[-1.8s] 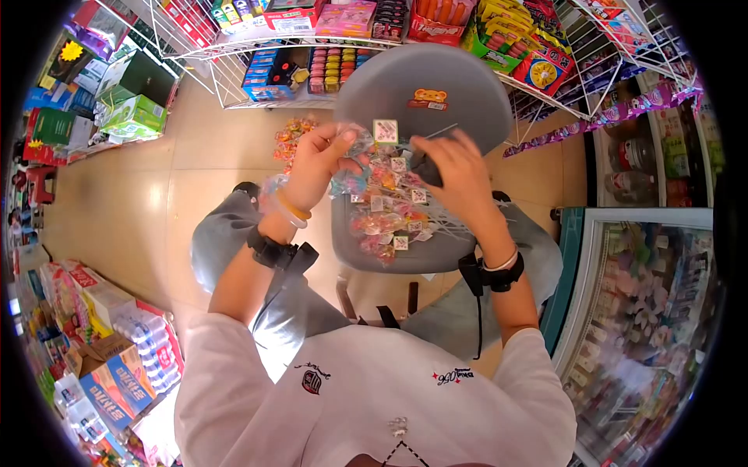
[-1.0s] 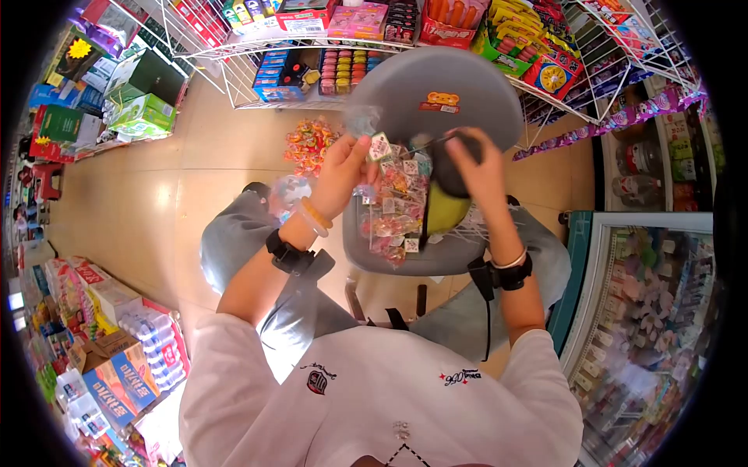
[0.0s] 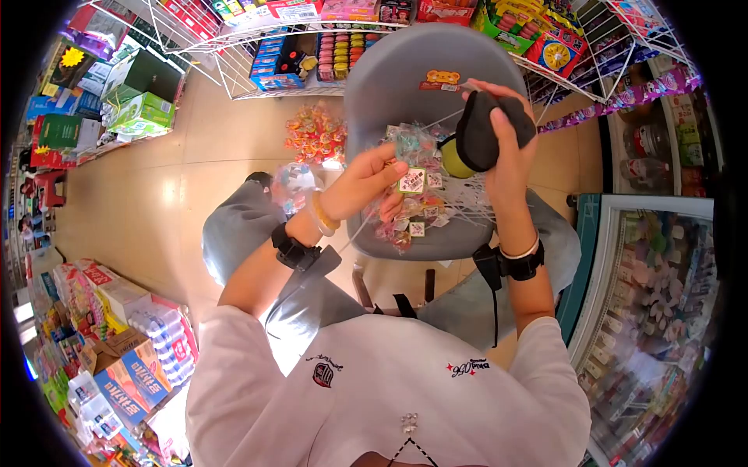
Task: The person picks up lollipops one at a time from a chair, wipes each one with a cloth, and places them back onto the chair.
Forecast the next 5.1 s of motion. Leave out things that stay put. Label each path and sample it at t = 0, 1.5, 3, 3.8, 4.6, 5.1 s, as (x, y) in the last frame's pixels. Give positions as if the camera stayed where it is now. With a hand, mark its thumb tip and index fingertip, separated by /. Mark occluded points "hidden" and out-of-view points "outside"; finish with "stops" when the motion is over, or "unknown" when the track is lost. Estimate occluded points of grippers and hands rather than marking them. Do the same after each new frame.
black and green cloth: (484, 134) (419, 180) (466, 152) (462, 156) (466, 154) (441, 144)
wrapped blue lollipop: (413, 144) (388, 139) (242, 146) (257, 168) (273, 177) hidden
left hand: (401, 165)/(421, 156) (400, 171)/(413, 163) (256, 142)/(252, 131) (269, 168)/(260, 162) (275, 183)/(266, 160) (319, 190)/(310, 168)
right hand: (493, 110)/(490, 88) (400, 173)/(395, 144) (465, 124)/(466, 116) (458, 129)/(462, 120) (458, 131)/(463, 119) (440, 156)/(440, 128)

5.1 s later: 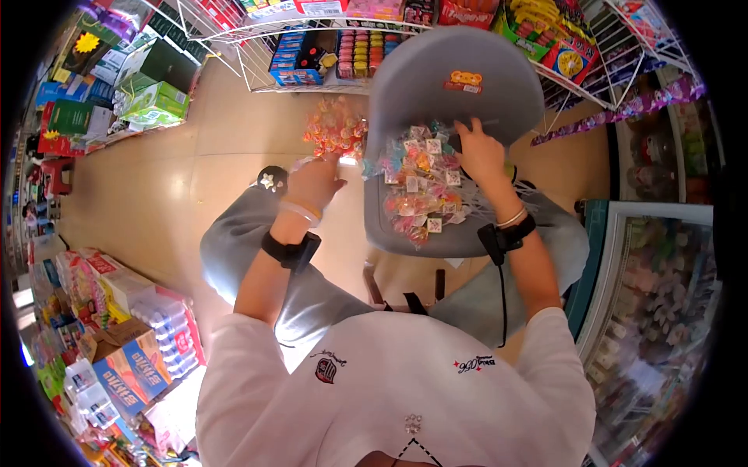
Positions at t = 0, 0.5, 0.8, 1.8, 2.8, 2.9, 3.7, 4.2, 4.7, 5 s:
black and green cloth: (460, 142) (515, 145) (504, 162) (555, 138) (453, 179) (455, 185) (457, 198) (462, 177) (470, 194) (454, 210)
wrapped pink and blue lollipop: hidden (430, 103) (405, 106) (399, 120) (429, 153) (431, 158) (437, 173) (440, 157) (447, 173) (434, 185)
left hand: (341, 182)/(333, 160) (388, 153)/(384, 114) (398, 123)/(381, 75) (399, 117)/(397, 108) (430, 157)/(426, 158) (430, 161)/(425, 165) (435, 170)/(426, 180) (422, 161)/(432, 147) (434, 184)/(439, 157) (434, 178)/(422, 188)
right hand: (459, 154)/(460, 128) (511, 117)/(518, 107) (501, 130)/(499, 120) (569, 109)/(563, 93) (436, 172)/(441, 154) (437, 175)/(441, 158) (440, 188)/(444, 177) (452, 181)/(454, 148) (466, 188)/(462, 155) (438, 201)/(436, 184)

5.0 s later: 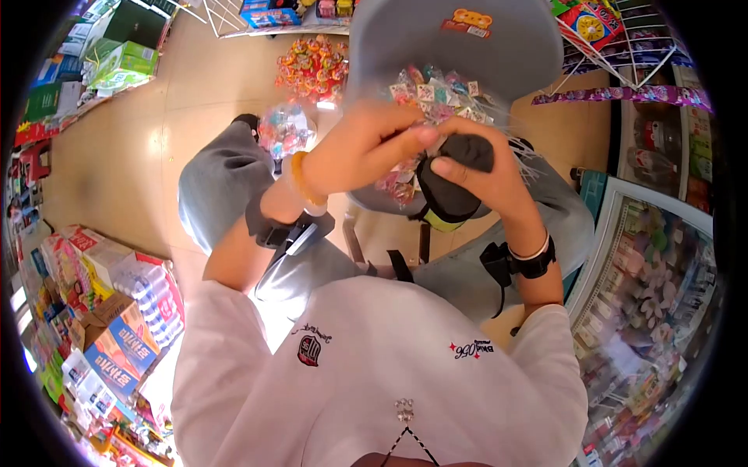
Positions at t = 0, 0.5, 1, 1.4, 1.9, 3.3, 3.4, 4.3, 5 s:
black and green cloth: (452, 181) (449, 184) (450, 183) (449, 145) (462, 122) (502, 106) (501, 106) (495, 109) (492, 109)
wrapped pink and blue lollipop: (428, 146) (418, 149) (418, 151) (450, 84) (433, 80) (446, 103) (446, 103) (451, 99) (438, 90)
left hand: (429, 138)/(412, 148) (422, 118)/(408, 152) (422, 117)/(404, 155) (438, 114)/(444, 86) (423, 100)/(433, 94) (425, 121)/(451, 115) (427, 123)/(453, 113) (435, 132)/(452, 92) (434, 137)/(429, 71)
right hand: (433, 168)/(430, 144) (431, 168)/(430, 149) (428, 177)/(429, 143) (459, 108)/(451, 101) (485, 82)/(468, 72) (520, 67)/(509, 70) (519, 68)/(508, 71) (510, 71)/(501, 76) (506, 72)/(498, 78)

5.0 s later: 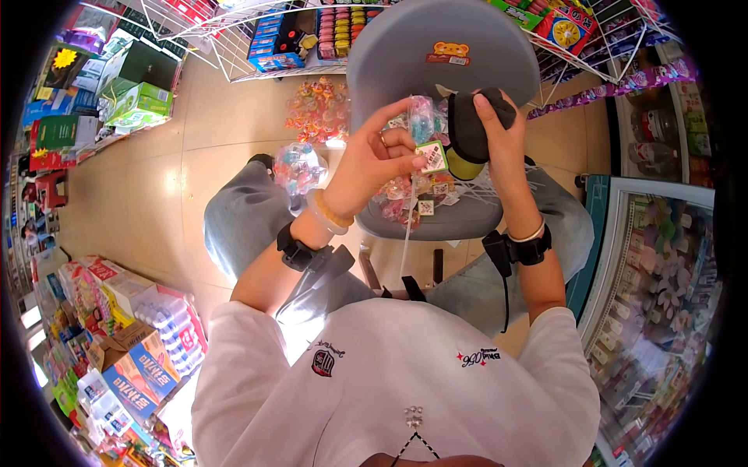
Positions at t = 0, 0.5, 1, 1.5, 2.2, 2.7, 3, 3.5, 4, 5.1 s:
black and green cloth: (472, 131) (471, 131) (470, 133) (468, 134) (468, 133) (415, 174) (456, 133) (489, 137) (482, 142) (463, 168)
wrapped pink and blue lollipop: (421, 121) (374, 115) (366, 126) (360, 132) (358, 132) (407, 115) (422, 125) (232, 119) (241, 144) hidden
left hand: (420, 163)/(412, 106) (367, 136)/(407, 98) (382, 178)/(394, 94) (382, 181)/(389, 97) (371, 153)/(393, 102) (421, 166)/(433, 139) (425, 174)/(439, 147) (246, 122)/(236, 105) (249, 139)/(241, 134) (302, 157)/(293, 130)
right hand: (479, 95)/(475, 102) (476, 96)/(474, 102) (475, 97)/(474, 104) (473, 102)/(469, 102) (473, 101)/(470, 104) (421, 165)/(423, 136) (445, 113)/(451, 99) (495, 106)/(497, 103) (483, 112)/(488, 109) (452, 152)/(450, 134)

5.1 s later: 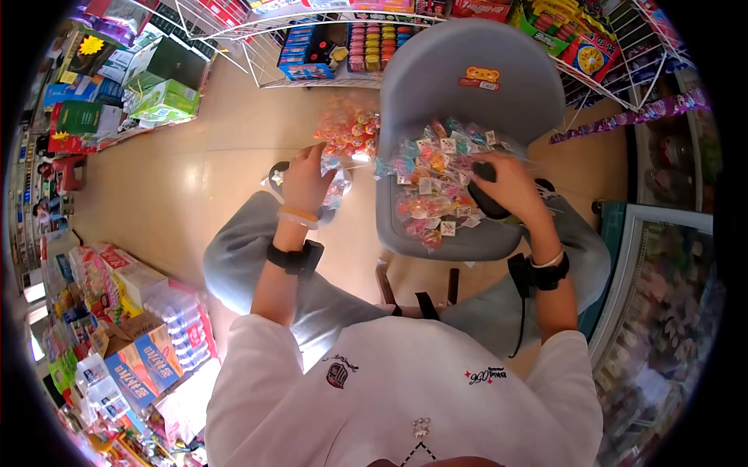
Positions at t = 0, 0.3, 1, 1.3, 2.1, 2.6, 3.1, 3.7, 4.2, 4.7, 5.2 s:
black and green cloth: (487, 193) (481, 191) (539, 148) (480, 175) (462, 177) (529, 143) (492, 169) (477, 160) (471, 193) (515, 157) (507, 163)
wrapped pink lollipop: hidden hidden (564, 94) (463, 124) (448, 136) (465, 143) (454, 155) (464, 179) (453, 174) (420, 146) (290, 154)
left hand: (331, 170)/(324, 143) (368, 162)/(364, 135) (437, 148)/(436, 121) (452, 157)/(457, 140) (458, 183)/(464, 180) (453, 163)/(460, 148) (448, 174)/(447, 149) (464, 193)/(475, 174) (456, 187)/(462, 161) (419, 168)/(414, 120) (297, 150)/(285, 146)
right hand: (477, 176)/(476, 158) (480, 181)/(480, 165) (561, 111)/(561, 101) (474, 145)/(473, 133) (451, 168)/(452, 154) (546, 114)/(547, 114) (485, 160)/(485, 140) (473, 155)/(479, 131) (461, 182)/(463, 168) (527, 123)/(528, 121) (513, 130)/(516, 127)

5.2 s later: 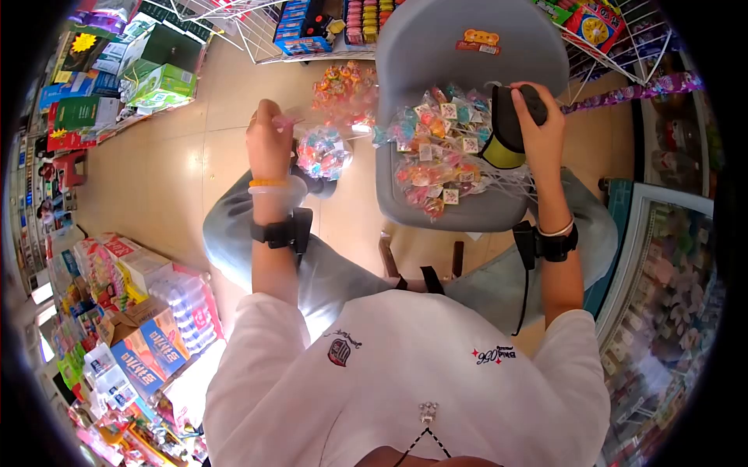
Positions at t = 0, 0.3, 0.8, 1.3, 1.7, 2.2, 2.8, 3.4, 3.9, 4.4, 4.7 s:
black and green cloth: (510, 125) (504, 128) (502, 130) (502, 130) (481, 170) (476, 165) (461, 163) (469, 138) (507, 121) (465, 124) (508, 128)
wrapped pink lollipop: (284, 123) (290, 132) (292, 137) (299, 140) hidden hidden hidden hidden hidden hidden hidden
left hand: (291, 118)/(279, 114) (290, 132)/(280, 128) (292, 136)/(282, 133) (302, 137)/(287, 130) (339, 129)/(326, 116) (391, 122)/(382, 111) (421, 100)/(431, 90) (452, 148)/(463, 127) (420, 109)/(412, 93) (405, 99)/(402, 84) (403, 98)/(398, 100)
right hand: (515, 91)/(518, 88) (506, 96)/(510, 93) (503, 100)/(508, 94) (500, 101)/(504, 94) (466, 157)/(470, 144) (467, 144)/(473, 135) (451, 123)/(451, 118) (458, 119)/(464, 101) (519, 78)/(516, 78) (479, 126)/(481, 89) (508, 104)/(523, 99)

